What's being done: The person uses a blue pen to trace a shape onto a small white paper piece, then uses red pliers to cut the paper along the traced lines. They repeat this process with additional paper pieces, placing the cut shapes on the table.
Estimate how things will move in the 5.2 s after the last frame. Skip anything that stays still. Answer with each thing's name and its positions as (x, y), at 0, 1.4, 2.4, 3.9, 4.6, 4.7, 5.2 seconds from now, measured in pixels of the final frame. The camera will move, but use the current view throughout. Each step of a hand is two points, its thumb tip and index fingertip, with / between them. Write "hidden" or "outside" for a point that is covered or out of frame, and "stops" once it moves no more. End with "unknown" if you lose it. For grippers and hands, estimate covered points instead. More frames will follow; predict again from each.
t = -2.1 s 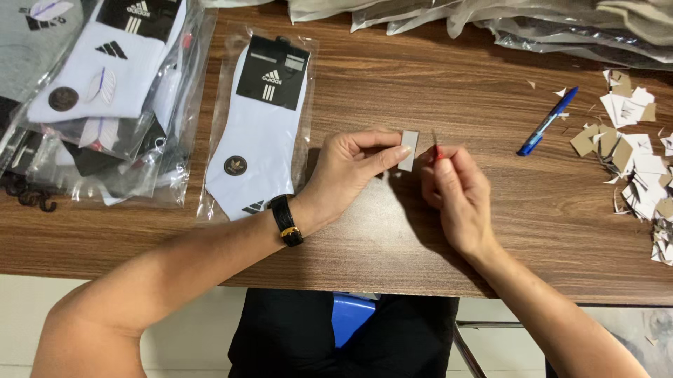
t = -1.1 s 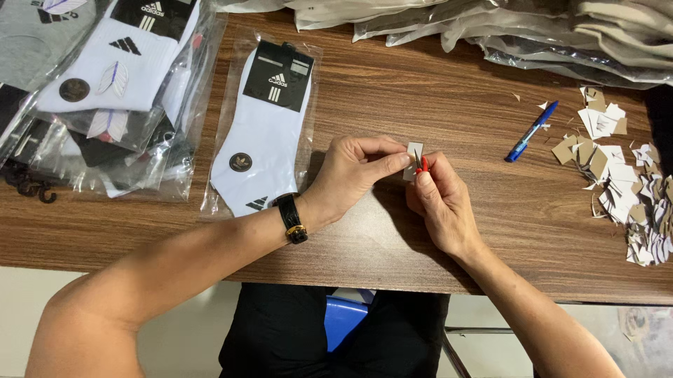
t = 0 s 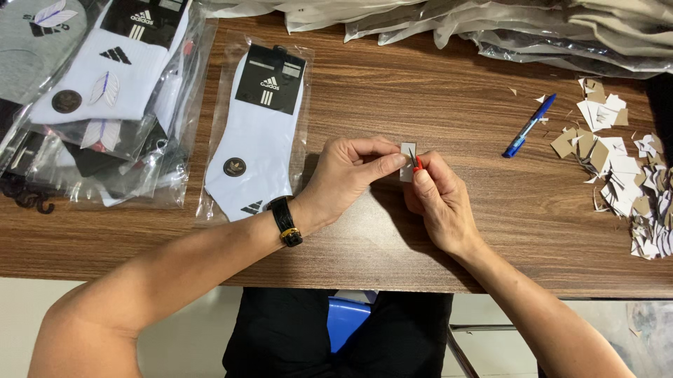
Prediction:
small white paper piece: (407, 161) (405, 170) (406, 171) (400, 184) (396, 165) (396, 159) (387, 150)
red-handled snips: (416, 164) (415, 163) (417, 166) (413, 169) (479, 139) (468, 155) (486, 122)
left hand: (398, 161)/(406, 161) (401, 167)/(407, 168) (399, 164)/(405, 162) (401, 174)/(403, 175) (392, 160)/(396, 154) (390, 157)/(392, 151) (384, 150)/(381, 128)
right hand: (421, 172)/(406, 179) (423, 170)/(408, 180) (426, 170)/(417, 190) (423, 174)/(428, 202) (488, 133)/(458, 127) (449, 148)/(444, 136) (467, 120)/(461, 126)

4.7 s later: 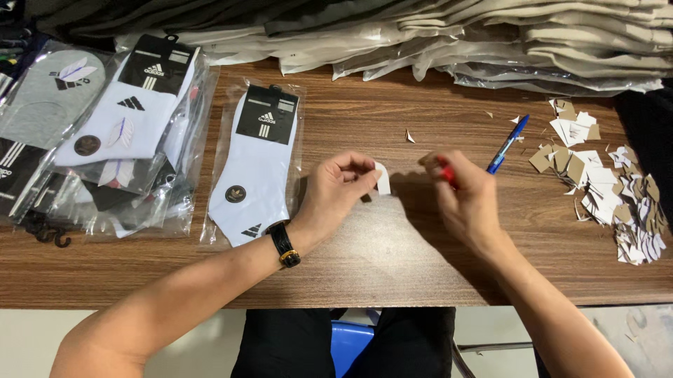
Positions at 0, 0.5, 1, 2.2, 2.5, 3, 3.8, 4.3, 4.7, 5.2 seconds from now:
small white paper piece: (382, 178) (373, 171) (384, 169) (408, 230) (415, 246) (414, 246) (420, 245) (414, 244) hidden hidden
red-handled snips: (447, 171) (462, 140) (427, 167) (403, 210) (400, 214) (399, 212) (405, 208) (404, 209) (402, 219) (394, 218)
left hand: (376, 177)/(377, 172) (369, 171)/(365, 152) (370, 172)/(378, 169) (427, 202)/(422, 200) (419, 206)/(420, 201) (416, 202)/(418, 196) (416, 197)/(418, 193) (409, 192)/(397, 191) (427, 202)/(430, 198) (429, 215)/(426, 209)
right hand: (429, 165)/(424, 155) (445, 139)/(441, 145) (401, 169)/(396, 168) (394, 215)/(385, 214) (395, 224)/(379, 224) (395, 224)/(377, 223) (402, 225)/(377, 220) (398, 223)/(377, 220) (394, 221)/(387, 210) (388, 219)/(390, 211)

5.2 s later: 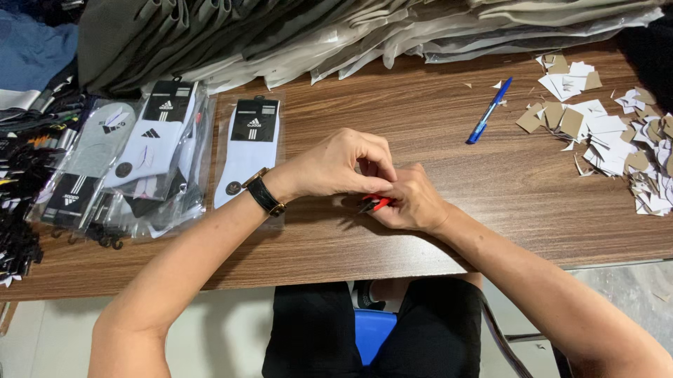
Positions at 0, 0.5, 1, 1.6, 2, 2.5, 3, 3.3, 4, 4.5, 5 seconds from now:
small white paper piece: hidden hidden hidden hidden hidden hidden (377, 154) (376, 146) (372, 135) (357, 137) (356, 136)
red-handled snips: (376, 203) (380, 199) (384, 198) (385, 196) (388, 194) (385, 196) (414, 145) (427, 133) (415, 132) (383, 134) (379, 141)
left hand: (388, 189)/(388, 186) (388, 186)/(392, 182) (389, 184)/(385, 183) (382, 190)/(382, 185) (384, 184)/(372, 182) (379, 181)/(367, 179) (376, 159)/(377, 149) (370, 151)/(377, 144) (347, 125)/(360, 128) (357, 142)/(367, 131) (357, 139)/(369, 131)
right hand: (371, 204)/(372, 196) (370, 200)/(381, 200) (376, 200)/(377, 195) (375, 200)/(373, 195) (376, 195)/(382, 199) (373, 200)/(373, 197) (387, 147)/(383, 137) (404, 133)/(395, 129) (391, 133)/(390, 141) (385, 141)/(376, 149) (377, 150)/(370, 156)

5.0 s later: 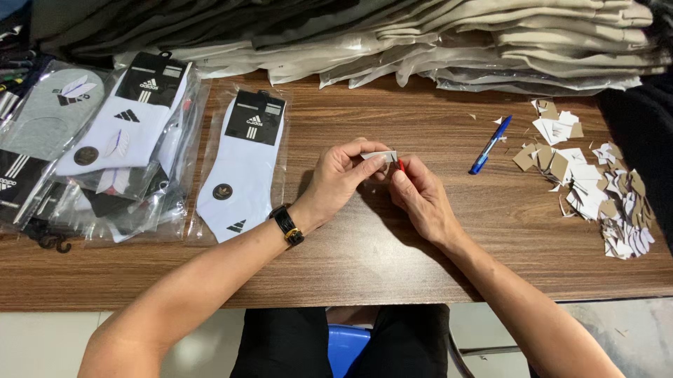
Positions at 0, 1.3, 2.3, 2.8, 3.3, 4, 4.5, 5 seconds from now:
small white paper piece: (380, 156) (384, 161) (387, 153) (387, 154) (390, 156) (388, 159) (389, 158) (392, 164)
red-handled snips: (400, 165) (404, 166) (426, 153) (404, 168) stops
left hand: (381, 160)/(392, 153) (386, 166)/(398, 157) (381, 160)/(386, 156) (384, 161)/(392, 158) (385, 164)/(395, 161) (385, 165)/(394, 164) stops
right hand: (398, 174)/(386, 177) (405, 174)/(395, 184) (427, 162)/(407, 167) (400, 177)/(394, 181) (400, 177)/(392, 182) (401, 177)/(392, 184) (402, 177)/(395, 186) (403, 178)/(395, 188)

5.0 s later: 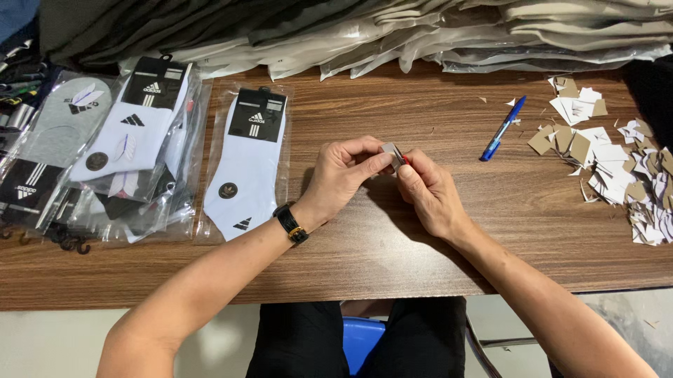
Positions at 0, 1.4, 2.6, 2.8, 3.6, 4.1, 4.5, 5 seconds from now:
small white paper piece: (390, 154) (392, 159) (385, 146) (384, 146) (367, 135) (386, 145) (389, 151) (388, 153)
red-handled snips: (403, 160) (401, 159) (404, 157) (403, 158) (469, 155) (406, 152) stops
left hand: (386, 159)/(393, 158) (390, 164)/(395, 167) (378, 152)/(384, 146) (378, 151)/(385, 146) (368, 140)/(371, 137) (379, 154)/(386, 142) (383, 163)/(392, 151) (383, 162)/(392, 153)
right hand: (403, 168)/(396, 179) (405, 166)/(400, 181) (407, 167)/(402, 180) (404, 168)/(400, 180) (485, 105)/(459, 127) (410, 158)/(399, 173) (412, 155)/(406, 176) (411, 156)/(413, 181)

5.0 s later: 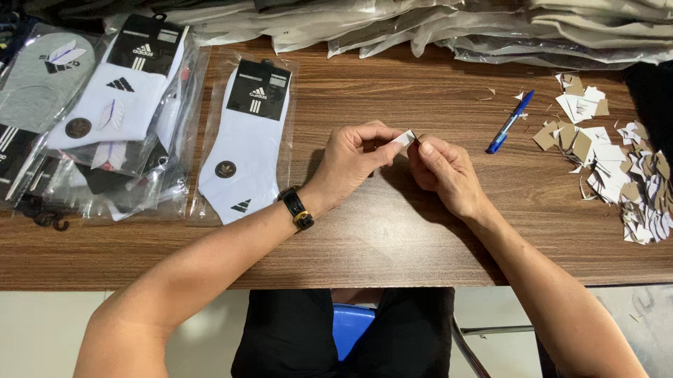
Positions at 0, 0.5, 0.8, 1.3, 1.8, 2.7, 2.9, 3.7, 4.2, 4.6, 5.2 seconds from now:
small white paper piece: (404, 140) (405, 139) (405, 140) (406, 143) (406, 145) (388, 130) (390, 130) (395, 138) (397, 132) (392, 128) (392, 130)
red-handled snips: (417, 140) (416, 145) (416, 144) (416, 144) (416, 144) (454, 122) (419, 85) (430, 140) (424, 147) (414, 139) (407, 142)
left hand: (399, 149)/(408, 140) (398, 147)/(408, 140) (398, 148)/(409, 141) (401, 149)/(411, 143) (402, 151)/(411, 147) (388, 135)/(396, 129) (391, 133)/(399, 130) (398, 141)/(403, 133) (390, 132)/(392, 134) (386, 128)/(389, 125) (384, 132)/(388, 131)
right hand: (427, 145)/(425, 171) (425, 147)/(419, 170) (425, 148)/(418, 171) (426, 149)/(423, 174) (425, 149)/(422, 172) (444, 126)/(445, 117) (421, 86)/(428, 75) (417, 142)/(415, 138) (421, 137)/(411, 151) (414, 148)/(402, 152) (418, 146)/(399, 161)

